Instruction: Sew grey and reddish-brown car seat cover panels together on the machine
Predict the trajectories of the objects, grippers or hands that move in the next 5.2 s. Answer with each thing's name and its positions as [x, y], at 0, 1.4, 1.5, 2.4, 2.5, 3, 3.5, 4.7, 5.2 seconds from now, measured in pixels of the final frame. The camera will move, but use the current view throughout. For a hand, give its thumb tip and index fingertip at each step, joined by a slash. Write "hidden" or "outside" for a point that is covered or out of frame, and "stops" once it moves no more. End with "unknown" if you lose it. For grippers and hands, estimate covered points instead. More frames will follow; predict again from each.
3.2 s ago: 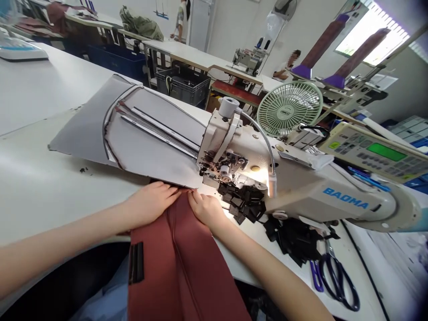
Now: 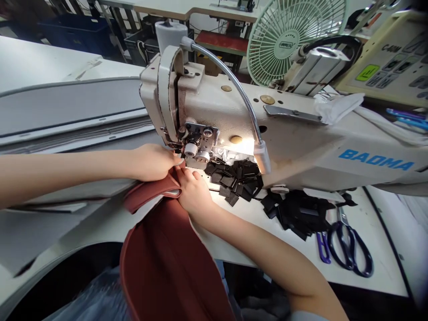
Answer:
grey fabric panel with white strips: [74, 138] [53, 176] [62, 178] [87, 181] [87, 181] [90, 174] [92, 167] [69, 184] [65, 205]
reddish-brown panel with grey backing: [171, 259] hidden hidden [141, 267] [141, 267] [139, 256] [145, 227] [155, 186] [163, 211]

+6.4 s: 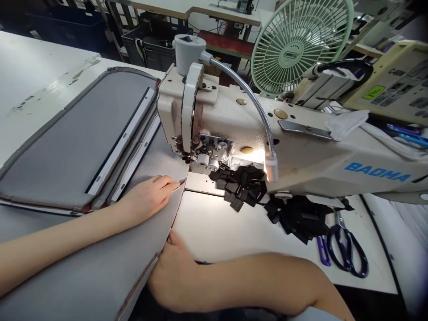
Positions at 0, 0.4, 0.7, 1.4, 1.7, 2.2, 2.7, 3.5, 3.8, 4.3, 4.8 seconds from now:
grey fabric panel with white strips: [97, 201] [101, 193] [105, 183] [101, 185] [100, 182] [100, 179] [100, 181] [110, 155] [111, 153] [112, 147] [101, 140]
reddish-brown panel with grey backing: [171, 234] hidden hidden hidden hidden hidden hidden [171, 209] [171, 206] [178, 195] [176, 174]
left hand: [167, 191]/[180, 186] [170, 181]/[180, 180] [172, 173]/[182, 171] [175, 175]/[187, 172] [174, 174]/[187, 170] [175, 169]/[183, 170] [173, 184]/[184, 171] [180, 158]/[178, 156] [179, 156]/[178, 155] [175, 161]/[181, 163] [161, 174]/[177, 155]
right hand: [156, 252]/[150, 269] [157, 256]/[165, 264] [160, 242]/[166, 247] [161, 236]/[165, 242] [160, 236]/[164, 242] [165, 229]/[169, 235] [165, 232]/[165, 234] [177, 200]/[177, 199] [177, 200]/[178, 196] [180, 190]/[179, 185] [157, 200]/[153, 189]

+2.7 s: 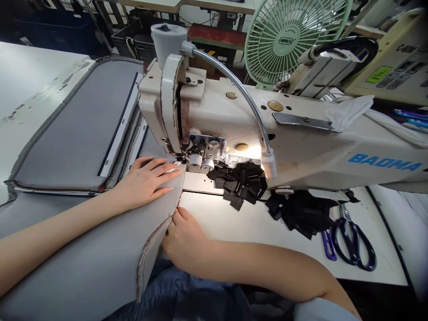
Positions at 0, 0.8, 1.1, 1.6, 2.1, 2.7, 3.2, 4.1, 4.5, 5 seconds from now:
grey fabric panel with white strips: [94, 187] [104, 160] [105, 157] [104, 152] [90, 146] [99, 152] [102, 150] [102, 150] [104, 146] [101, 145]
reddish-brown panel with grey backing: hidden [170, 211] [169, 208] [176, 196] [173, 175] [182, 180] [182, 181] [181, 183] [180, 179] [178, 175]
left hand: [170, 185]/[181, 172] [176, 159]/[174, 157] [175, 156]/[174, 155] [169, 163]/[176, 164] [155, 177]/[171, 155] [169, 193]/[170, 199] [171, 188]/[178, 185] [172, 185]/[177, 182] [174, 179]/[179, 173] [177, 167]/[176, 169]
right hand: [165, 234]/[165, 236] [175, 201]/[176, 201] [176, 201]/[177, 197] [178, 191]/[177, 186] [154, 202]/[150, 191] [164, 209]/[164, 207] [165, 211]/[166, 211] [168, 207]/[168, 204] [170, 200]/[169, 199] [167, 196]/[167, 189]

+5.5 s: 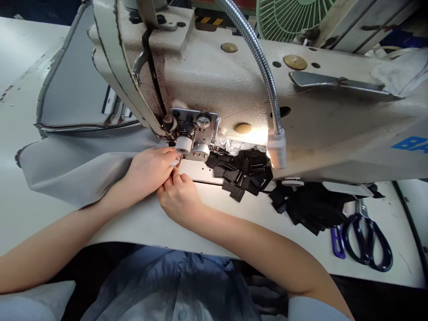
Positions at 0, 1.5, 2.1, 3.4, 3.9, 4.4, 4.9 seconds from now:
grey fabric panel with white strips: [84, 129] [86, 131] [83, 125] [80, 120] [81, 119] [81, 120] [82, 117]
reddish-brown panel with grey backing: [179, 162] hidden hidden [167, 162] [169, 170] stops
left hand: [172, 162]/[174, 160] [169, 160]/[172, 160] [172, 158]/[174, 159] [168, 166]/[165, 159] [163, 159]/[176, 156] [166, 156]/[178, 156] [163, 154]/[176, 155]
right hand: [163, 184]/[164, 181] [164, 181]/[163, 180] [166, 179]/[167, 180] [160, 180]/[159, 173] [172, 185]/[169, 193] [172, 181]/[171, 189] [171, 181]/[171, 189]

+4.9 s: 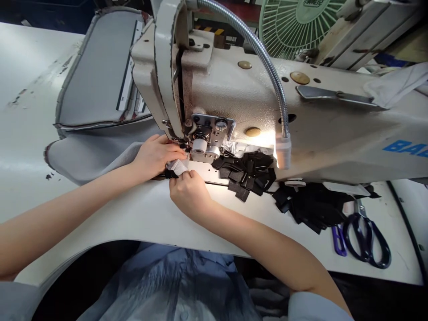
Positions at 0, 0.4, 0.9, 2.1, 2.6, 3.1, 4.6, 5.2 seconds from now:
grey fabric panel with white strips: [100, 120] [100, 119] [102, 118] [101, 106] [99, 81] [90, 59] [61, 97] [65, 102]
reddish-brown panel with grey backing: [177, 168] [179, 166] [177, 167] hidden hidden [18, 78] hidden hidden
left hand: [171, 155]/[183, 157] [174, 153]/[185, 155] [171, 154]/[183, 159] [7, 99]/[11, 83] outside [170, 181]/[192, 168] [172, 162]/[179, 165] [173, 161]/[183, 165]
right hand: [180, 182]/[179, 190] [179, 179]/[179, 187] [178, 179]/[179, 185] [162, 164]/[156, 158] unknown

